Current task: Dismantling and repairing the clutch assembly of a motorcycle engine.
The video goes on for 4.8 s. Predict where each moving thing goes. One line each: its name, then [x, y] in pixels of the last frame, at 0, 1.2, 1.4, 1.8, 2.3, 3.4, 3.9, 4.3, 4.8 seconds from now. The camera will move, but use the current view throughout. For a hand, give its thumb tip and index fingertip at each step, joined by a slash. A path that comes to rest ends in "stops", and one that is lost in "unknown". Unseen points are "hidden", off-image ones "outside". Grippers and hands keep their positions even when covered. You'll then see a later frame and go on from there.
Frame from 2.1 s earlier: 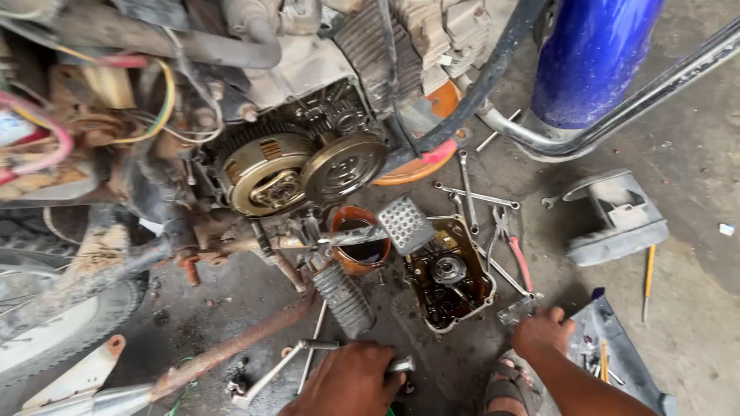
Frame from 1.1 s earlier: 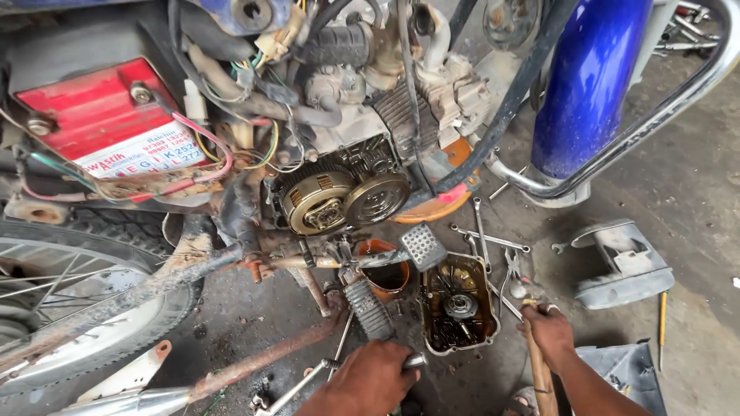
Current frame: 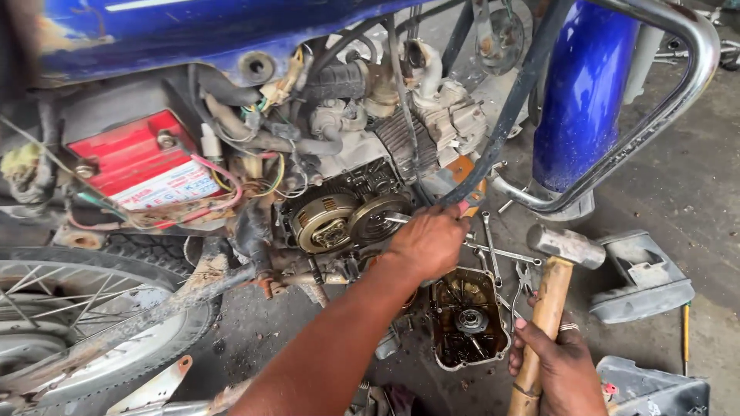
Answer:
wooden-handled hammer: [550, 306] [577, 318] [611, 311] [536, 315] [559, 360] [583, 286] [544, 298] [629, 324] [609, 327]
left hand: [448, 239]/[459, 228] [445, 216]/[439, 234] [453, 230]/[456, 235] [452, 232]/[450, 238] [449, 229]/[448, 232] [445, 215]/[446, 209] [445, 230]/[463, 223] [446, 219]/[453, 215] [456, 219]/[464, 215]
right hand: [522, 326]/[529, 304] [588, 301]/[561, 308] [639, 295]/[598, 292] [552, 304]/[523, 303] [519, 339]/[523, 325] [602, 283]/[572, 291] [560, 296]/[524, 287] [688, 338]/[644, 296] [556, 289]/[535, 310]

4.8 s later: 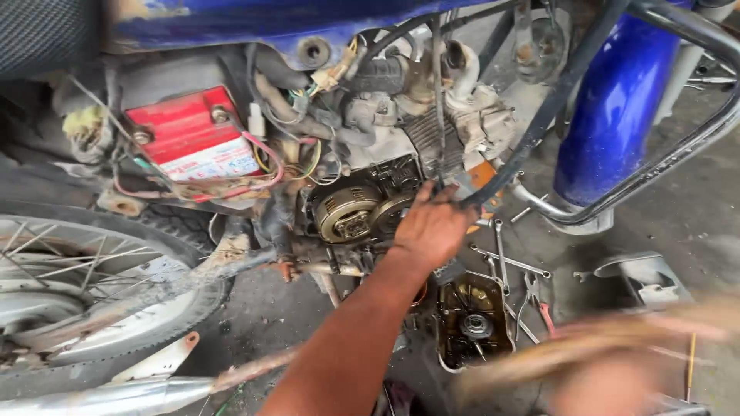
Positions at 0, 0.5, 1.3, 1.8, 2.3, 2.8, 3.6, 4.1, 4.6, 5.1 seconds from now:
wooden-handled hammer: [613, 337] [564, 310] [529, 305] [500, 302] [501, 300] [523, 286] [595, 297] [590, 274] [605, 305] [492, 304]
steel socket wrench: [442, 220] [424, 219] [429, 220] [433, 217] [427, 209] [416, 209] [429, 212] [423, 219] [424, 220] [417, 220]
left hand: [464, 220]/[472, 217] [445, 214]/[456, 204] [444, 227]/[456, 215] [448, 222]/[455, 213] [434, 221]/[440, 208] [435, 213]/[431, 208] [446, 219]/[464, 199] [441, 218]/[451, 199] [442, 220]/[453, 203] [434, 221]/[438, 202]
right hand: [561, 296]/[538, 315] [580, 300]/[547, 303] [540, 290]/[510, 294] [513, 282]/[487, 296] [538, 282]/[521, 301] [526, 269]/[511, 295] [626, 276]/[577, 279] [623, 279]/[572, 261] [619, 318]/[585, 290] [478, 295]/[484, 322]

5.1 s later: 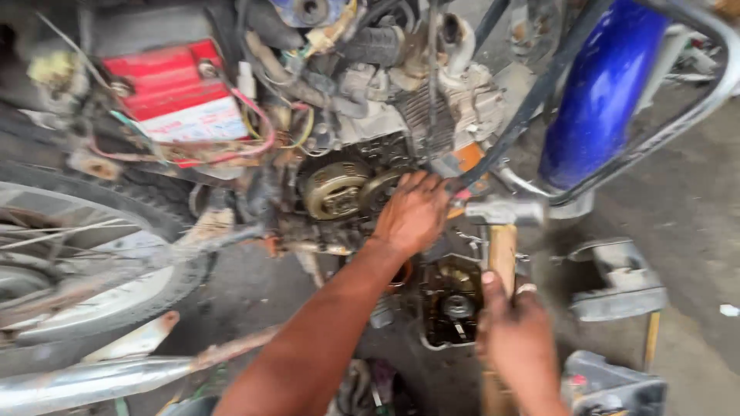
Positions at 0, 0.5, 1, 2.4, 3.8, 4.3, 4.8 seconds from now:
wooden-handled hammer: [499, 289] [556, 294] [552, 302] [570, 296] [547, 311] [525, 309] [534, 297]
steel socket wrench: [425, 201] [439, 215] [438, 211] [440, 204] [448, 204] [444, 205] [441, 204]
left hand: [444, 202]/[448, 183] [467, 225]/[479, 206] [463, 227]/[459, 220] [462, 211]/[463, 201] [468, 214]/[483, 211] [471, 206]/[472, 207] [474, 205]/[476, 200]
right hand: [486, 279]/[490, 307] [564, 290]/[539, 286] [571, 290]/[535, 292] [592, 279]/[551, 288] [558, 292]/[529, 308] [533, 291]/[506, 309] [543, 286]/[522, 300]

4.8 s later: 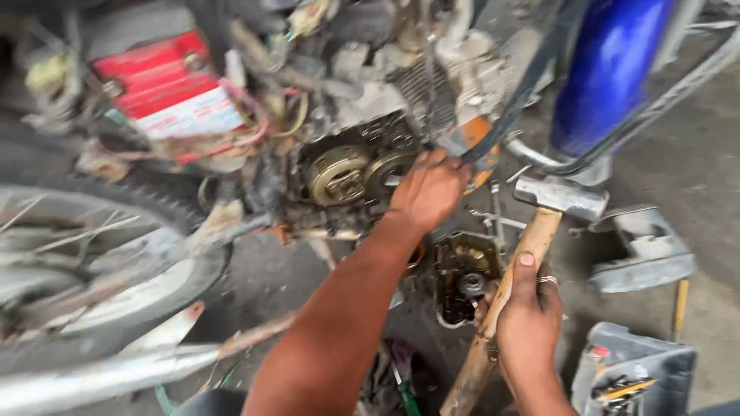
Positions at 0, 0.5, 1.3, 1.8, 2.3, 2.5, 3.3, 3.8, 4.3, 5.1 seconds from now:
wooden-handled hammer: [520, 268] [533, 276] [505, 277] [526, 281] [525, 279] [520, 292] [410, 364] [403, 378] stops
steel socket wrench: [428, 184] [427, 181] [420, 184] [436, 184] [434, 183] [428, 183] hidden hidden [381, 375] [381, 375]
left hand: [460, 181]/[463, 176] [452, 177]/[463, 163] [454, 172]/[463, 152] [463, 188]/[483, 183] [465, 191]/[473, 189] [455, 184]/[463, 175] [394, 387]/[388, 383] [397, 377]/[397, 365] [335, 203]/[338, 195] [343, 206]/[348, 203]
right hand: [529, 256]/[512, 272] [552, 254]/[525, 265] [496, 265]/[494, 296] [539, 257]/[517, 280] [538, 256]/[509, 268] [534, 262]/[505, 278] [415, 380]/[419, 378] [427, 363]/[433, 371] [370, 188]/[367, 189] [368, 179]/[382, 174]

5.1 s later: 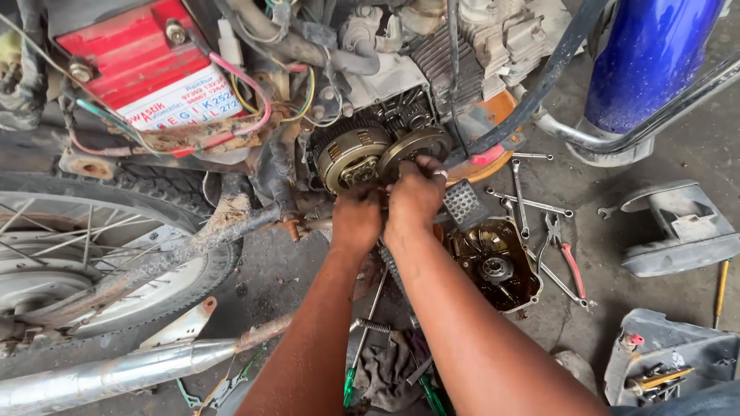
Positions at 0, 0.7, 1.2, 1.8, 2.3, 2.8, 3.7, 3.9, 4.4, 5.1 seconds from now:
left hand: [375, 194]/[379, 190] [364, 171]/[368, 184] [360, 170]/[369, 186] [367, 170]/[375, 190] [366, 174]/[377, 196] [372, 170]/[384, 192] [363, 167]/[382, 190] [363, 168]/[388, 194] [357, 161]/[400, 170] [368, 167]/[390, 176]
right hand: [403, 163]/[418, 157] [395, 165]/[401, 165] [392, 167]/[397, 169] [401, 163]/[409, 160] [415, 160]/[404, 171] [405, 160]/[397, 171] [404, 174]/[412, 169] [409, 173]/[413, 160] [427, 188]/[414, 184] [426, 186]/[432, 183]

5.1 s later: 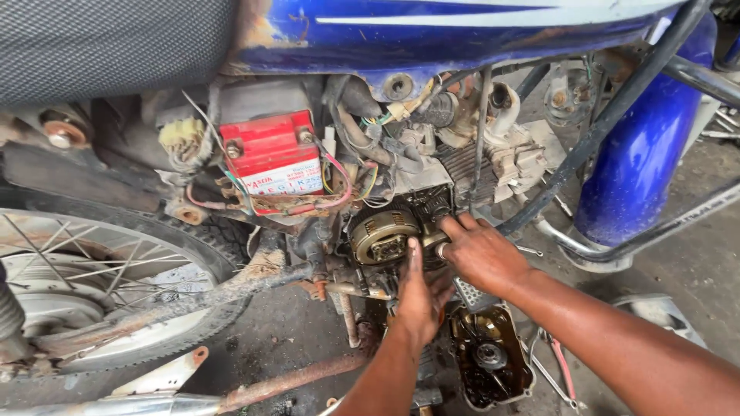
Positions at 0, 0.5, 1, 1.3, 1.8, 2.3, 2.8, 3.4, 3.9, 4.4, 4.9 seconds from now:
round metal clutch rotor: [437, 245] [430, 250] [432, 249] [434, 252] [436, 248] [479, 229] [527, 263] [497, 319] [478, 336] [479, 327] [479, 327]
left hand: [408, 241]/[418, 250] [426, 262]/[426, 260] [428, 254]/[422, 247] [428, 261]/[424, 254] [437, 256]/[429, 255] [473, 238]/[456, 232] [517, 253]/[511, 263] [498, 363]/[472, 332] [473, 320]/[457, 311] [458, 304]/[441, 293] [352, 305]/[336, 291]
right hand: [456, 265]/[461, 263] [453, 260]/[457, 258] [456, 260]/[457, 258] [460, 259]/[452, 256] [458, 263]/[458, 256] [488, 247]/[484, 232] [540, 272]/[520, 248] [506, 306]/[488, 290] [479, 320]/[481, 320] [471, 343]/[484, 345] outside

